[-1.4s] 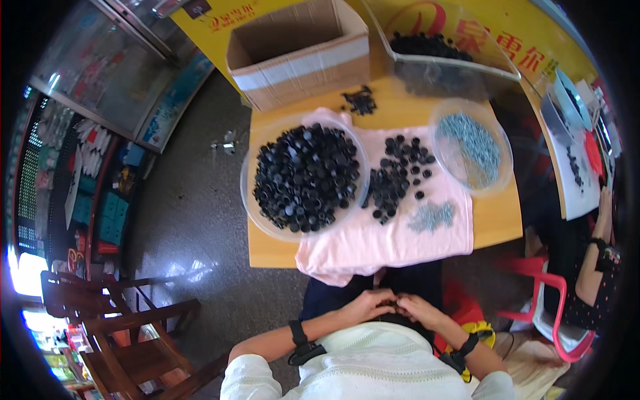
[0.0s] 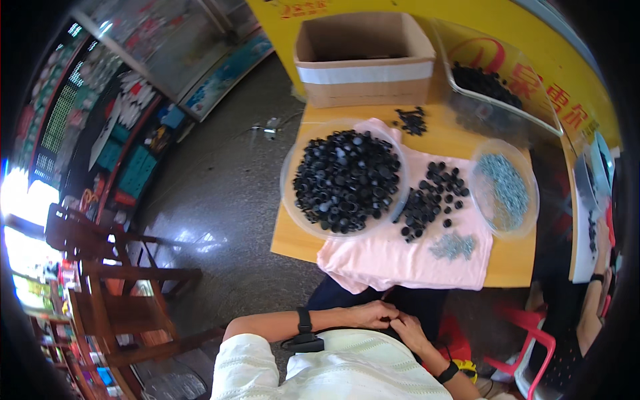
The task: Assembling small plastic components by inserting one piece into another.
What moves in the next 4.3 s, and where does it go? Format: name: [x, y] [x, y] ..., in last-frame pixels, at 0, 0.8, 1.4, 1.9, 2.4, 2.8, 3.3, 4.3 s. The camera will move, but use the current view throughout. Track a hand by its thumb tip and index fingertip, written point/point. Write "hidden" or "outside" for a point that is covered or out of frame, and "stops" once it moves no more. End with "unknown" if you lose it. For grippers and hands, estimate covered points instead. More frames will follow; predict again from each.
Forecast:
left hand: [388, 324]/[388, 320] [398, 316]/[396, 312] [399, 323]/[403, 315] [392, 324]/[397, 317] [388, 320]/[392, 312] [383, 319]/[386, 314] [382, 322]/[383, 316] [391, 319]/[390, 315]
right hand: [392, 321]/[390, 317] [404, 313]/[400, 319] [405, 318]/[403, 319] [398, 319]/[395, 322] [391, 314]/[387, 316] [383, 314]/[385, 311] [382, 315]/[383, 311] [391, 317]/[391, 316]

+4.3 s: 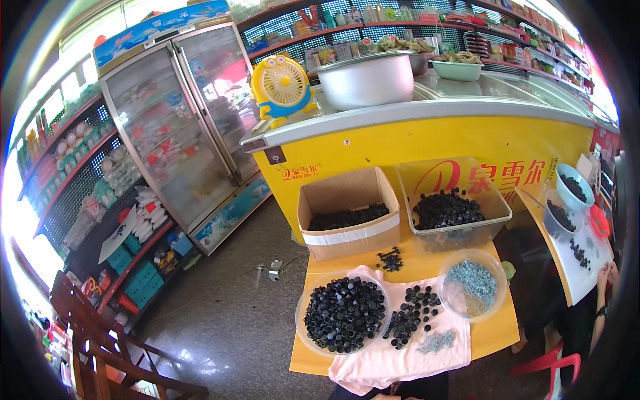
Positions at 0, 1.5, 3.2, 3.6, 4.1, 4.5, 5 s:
black plastic round insert: hidden hidden hidden [408, 395] [410, 388] [416, 384] [425, 377]
left hand: outside [405, 399]/outside [400, 378]/[405, 387] [410, 382]/[415, 392] [411, 377]/[413, 389] [410, 373]/[416, 386] [417, 372]/[424, 373]
right hand: outside outside/[409, 396] [401, 390]/[408, 387] [406, 399]/[414, 395] [409, 394]/[416, 390] [414, 389]/[421, 386] [424, 384]/[432, 378]

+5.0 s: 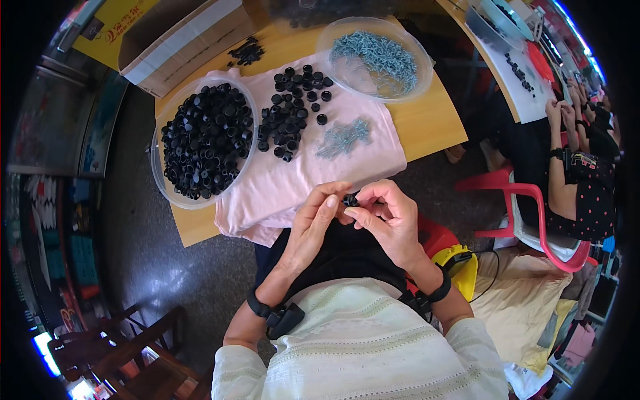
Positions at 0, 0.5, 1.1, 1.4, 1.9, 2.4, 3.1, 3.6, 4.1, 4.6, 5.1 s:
black plastic round insert: [350, 200] [342, 196] [346, 189] [348, 186] [342, 183] [342, 171] [343, 145] [345, 154] [332, 163] [325, 163] [325, 167]
small metal pin: hidden hidden hidden hidden hidden hidden hidden [311, 175] [323, 169] hidden hidden
left hand: [333, 194]/[347, 195] [337, 201]/[342, 185] [339, 192]/[347, 180] [337, 187]/[342, 175] [335, 176]/[341, 184] [329, 165]/[347, 181] [312, 165]/[327, 168] [317, 183]/[315, 168] [323, 179]/[320, 168] [313, 175]/[311, 166] [313, 174]/[315, 168]
right hand: [353, 212]/[361, 200] [354, 209]/[354, 189] [355, 198]/[359, 187] [358, 194]/[355, 184] [347, 195]/[351, 181] [343, 178]/[345, 172] [359, 142]/[342, 147] [360, 148]/[341, 150] [346, 161]/[331, 157] [336, 175]/[332, 155] [337, 176]/[332, 158]

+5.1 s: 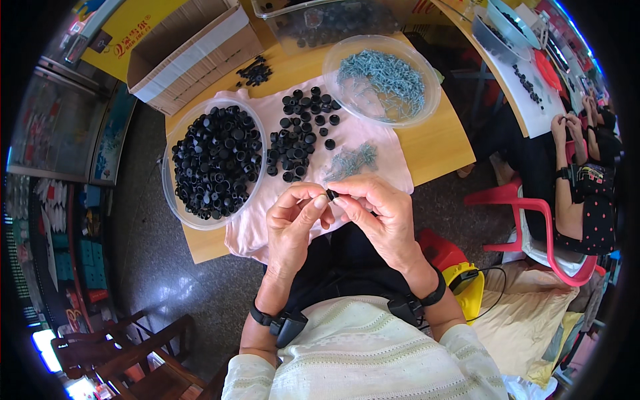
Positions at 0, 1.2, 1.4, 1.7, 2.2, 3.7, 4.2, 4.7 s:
black plastic round insert: [332, 194] [328, 206] [330, 205] [330, 204] [321, 210] [325, 206] stops
left hand: [320, 201]/[322, 195] [314, 224]/[303, 202] [316, 224]/[306, 202] [309, 220]/[306, 198] [299, 222]/[297, 203] [313, 217]/[310, 198] stops
right hand: [343, 204]/[338, 186] [335, 214]/[331, 195] [337, 212]/[333, 195] [339, 212]/[335, 196] [327, 223]/[331, 202] [335, 218]/[335, 201] stops

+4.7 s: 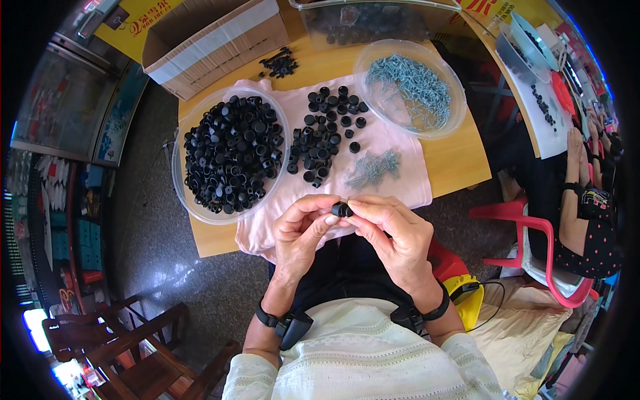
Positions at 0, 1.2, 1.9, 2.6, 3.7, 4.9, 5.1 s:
black plastic outer cap: [339, 209] [342, 208] [342, 207] [350, 207] [352, 210] [361, 217] [361, 218]
black plastic round insert: [347, 209] [347, 207] [346, 205] [353, 205] [354, 209] [364, 217] [365, 219]
left hand: [333, 219]/[332, 199] [338, 219]/[335, 201] [338, 220]/[333, 207] [345, 221]/[342, 207] [350, 221]/[346, 213] [351, 236]/[346, 208] [351, 236]/[350, 213]
right hand: [356, 221]/[358, 205] [356, 219]/[356, 199] [360, 217]/[357, 198] [364, 216]/[365, 201] [361, 219]/[360, 204] [375, 227]/[368, 210] [375, 228]/[369, 212]

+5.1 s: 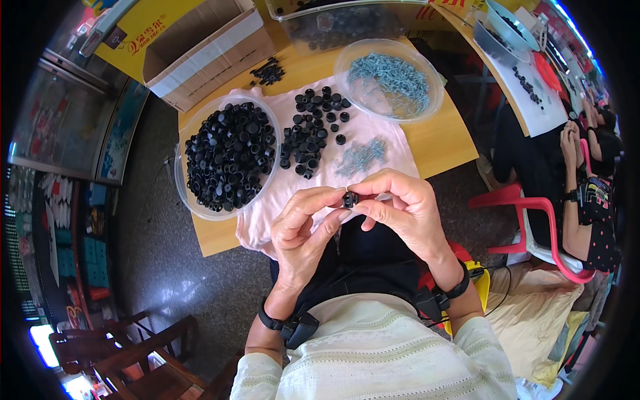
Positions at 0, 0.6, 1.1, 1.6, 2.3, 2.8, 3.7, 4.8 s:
black plastic outer cap: [349, 199] [341, 201] [336, 195] [336, 216] [361, 142] hidden hidden hidden
black plastic round insert: [353, 199] [345, 201] [337, 196] [338, 217] [363, 142] hidden hidden hidden
black plastic round insert: [334, 127] [334, 127] [334, 127] [334, 127] [334, 127] [334, 127] [335, 129] [335, 199]
left hand: [342, 218]/[338, 195] [338, 216]/[333, 195] [319, 200]/[340, 196] [317, 216]/[347, 208] [315, 135]/[338, 141] [348, 215]/[349, 199] [333, 214]/[333, 203] [335, 209]/[329, 197]
right hand: [363, 207]/[356, 192] [357, 209]/[355, 195] [346, 210]/[347, 186] [345, 225]/[345, 208] [373, 153]/[378, 129] outside [338, 134]/[343, 127] [340, 165]/[345, 161]

